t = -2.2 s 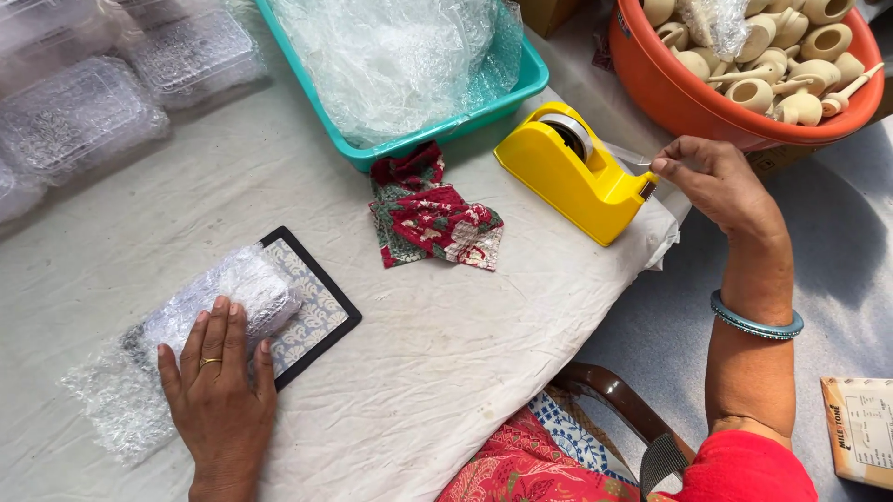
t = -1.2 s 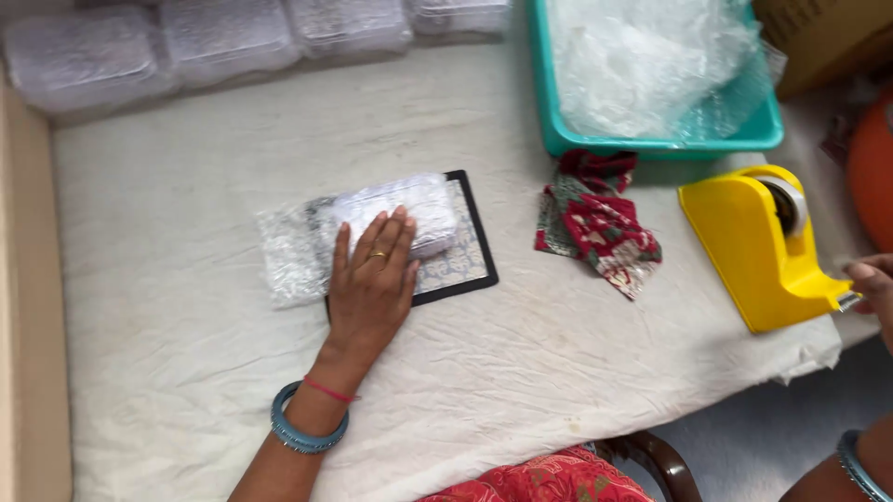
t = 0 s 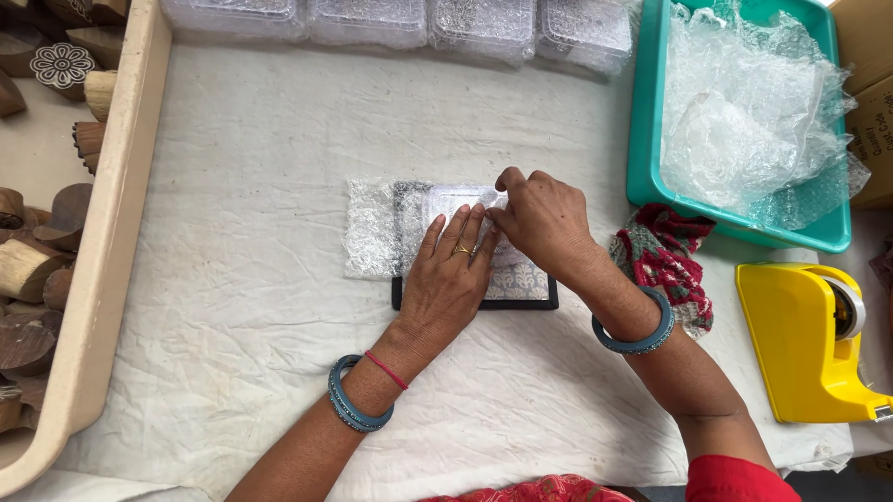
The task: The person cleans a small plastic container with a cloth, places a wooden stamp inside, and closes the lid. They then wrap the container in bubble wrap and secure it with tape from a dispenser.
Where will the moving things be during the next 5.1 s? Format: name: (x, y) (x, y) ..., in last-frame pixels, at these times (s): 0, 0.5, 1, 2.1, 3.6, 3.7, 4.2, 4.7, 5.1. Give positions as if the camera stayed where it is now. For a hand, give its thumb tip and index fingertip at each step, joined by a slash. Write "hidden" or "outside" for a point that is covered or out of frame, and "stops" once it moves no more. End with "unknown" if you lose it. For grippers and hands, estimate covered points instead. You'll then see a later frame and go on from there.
clear tape strip: hidden hidden hidden hidden (854, 362) (726, 305) (471, 231) stops
left hand: (487, 262)/(492, 225) (487, 266)/(493, 227) (411, 232)/(404, 203) (464, 289)/(472, 255) (460, 283)/(474, 249) (459, 280)/(475, 247) (454, 281)/(473, 250) (450, 276)/(470, 246) (444, 273)/(468, 247)
right hand: (494, 210)/(507, 196) (536, 216)/(556, 195) (505, 260)/(496, 228) outside (866, 365)/(855, 359) (746, 317)/(738, 307) (480, 231)/(480, 226) (476, 232)/(491, 226) (481, 237)/(498, 217)

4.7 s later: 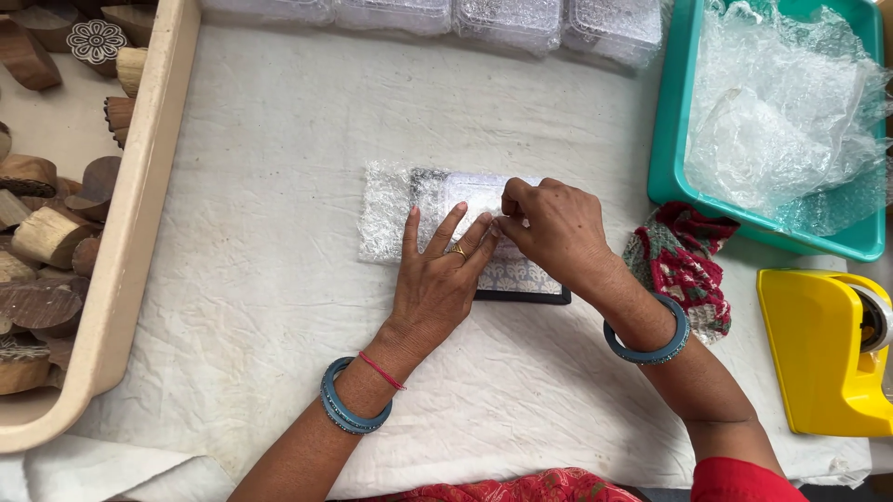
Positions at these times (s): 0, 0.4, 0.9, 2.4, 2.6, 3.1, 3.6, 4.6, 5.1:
left hand: (472, 262)/(495, 232) (467, 258)/(492, 234) (473, 256)/(482, 218) (417, 268)/(415, 224) (411, 231)/(406, 225) (402, 202)/(354, 171) (415, 200)/(396, 202) (464, 192)/(453, 199) (459, 155)/(450, 172)
right hand: (501, 220)/(517, 214) (506, 225)/(524, 205) (537, 218)/(544, 206) (430, 214)/(430, 197) (421, 234)/(432, 210) (431, 240)/(435, 226) (430, 240)/(434, 230) (468, 260)/(480, 174) (471, 255)/(460, 212)

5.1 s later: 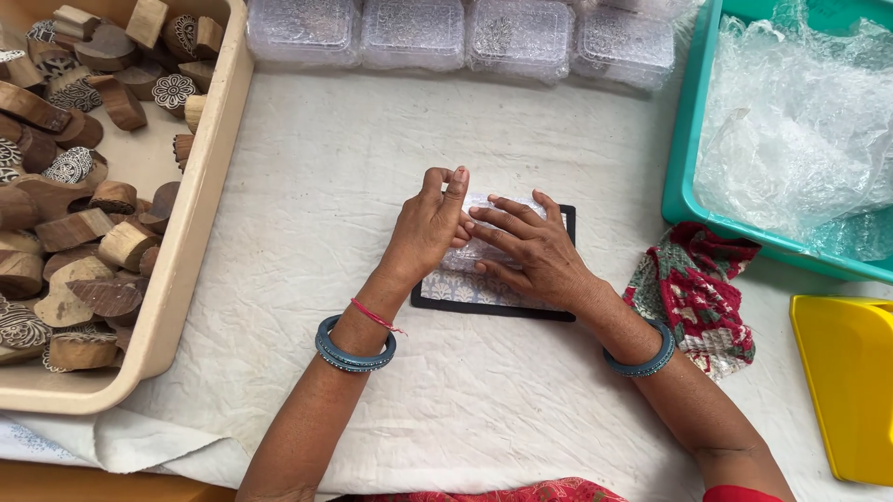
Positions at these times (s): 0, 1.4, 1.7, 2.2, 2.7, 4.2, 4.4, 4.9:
bubble-wrapped plastic container: (488, 234) (490, 238) (491, 240) (510, 238) (495, 236) (492, 240) (500, 231) (489, 232)
clear tape strip: hidden hidden hidden hidden hidden outside (857, 389) (477, 196)
left hand: (458, 175)/(457, 191) (466, 243)/(472, 207) (471, 248)/(476, 212) (482, 248)/(476, 209) (470, 252)/(460, 217) (469, 250)/(462, 215) (477, 240)/(467, 202) (476, 243)/(466, 203)
right hand: (479, 269)/(468, 229) (486, 245)/(484, 218) (493, 247)/(490, 209) (570, 274)/(571, 239) outside outside (885, 385)/(873, 387) (481, 198)/(495, 200)

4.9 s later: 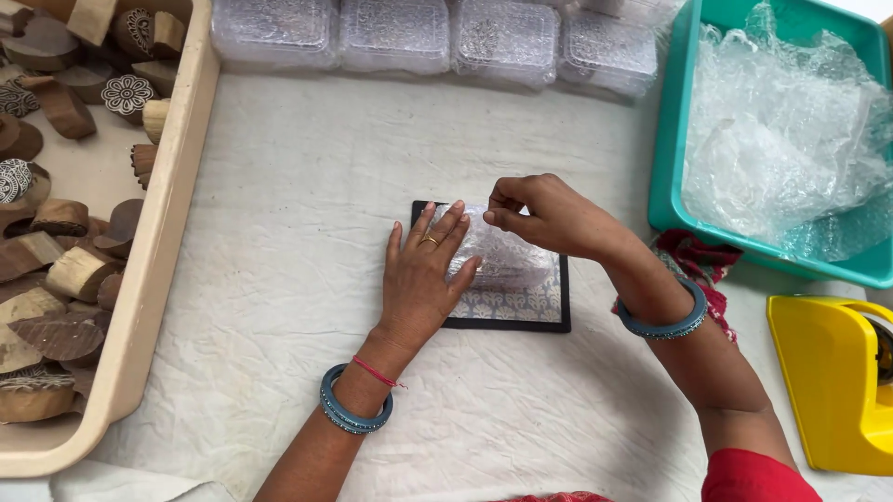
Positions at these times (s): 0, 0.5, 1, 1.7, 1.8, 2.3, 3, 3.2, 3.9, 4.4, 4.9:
bubble-wrapped plastic container: (491, 248) (490, 244) (499, 249) (492, 244) (491, 245) (491, 241) (494, 243) (493, 244) (485, 243) (489, 243) (479, 234)
clear tape strip: hidden hidden hidden outside outside outside (819, 364) (625, 292) (473, 237) hidden hidden
left hand: (478, 260)/(466, 218) (479, 259)/(467, 219) (484, 263)/(472, 221) (469, 260)/(460, 222) (469, 258)/(459, 221) (468, 258)/(459, 221) (473, 254)/(461, 211) (474, 256)/(460, 212) (473, 259)/(461, 212) (425, 227)/(423, 196) (412, 231)/(426, 227)
right hand: (487, 216)/(498, 216) (481, 225)/(505, 214) (552, 225)/(581, 212) outside outside outside (842, 374)/(839, 372) (646, 301)/(645, 296) (479, 245)/(503, 234) (541, 241)/(557, 224) (546, 268)/(544, 248)

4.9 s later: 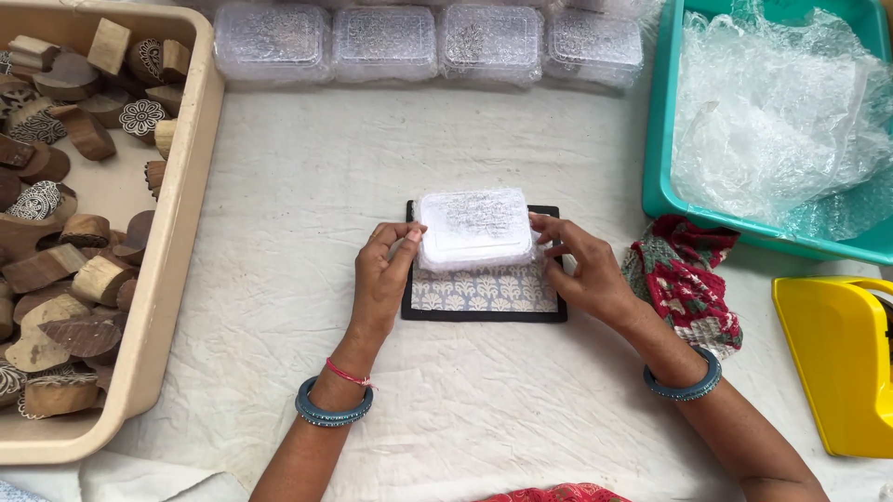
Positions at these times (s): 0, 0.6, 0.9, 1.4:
left hand: (409, 229)/(424, 225) (443, 206)/(437, 179) (442, 207)/(437, 183) (444, 207)/(447, 202)
right hand: (545, 260)/(541, 240) (510, 285)/(514, 191) (506, 283)/(514, 190) (509, 265)/(533, 177)

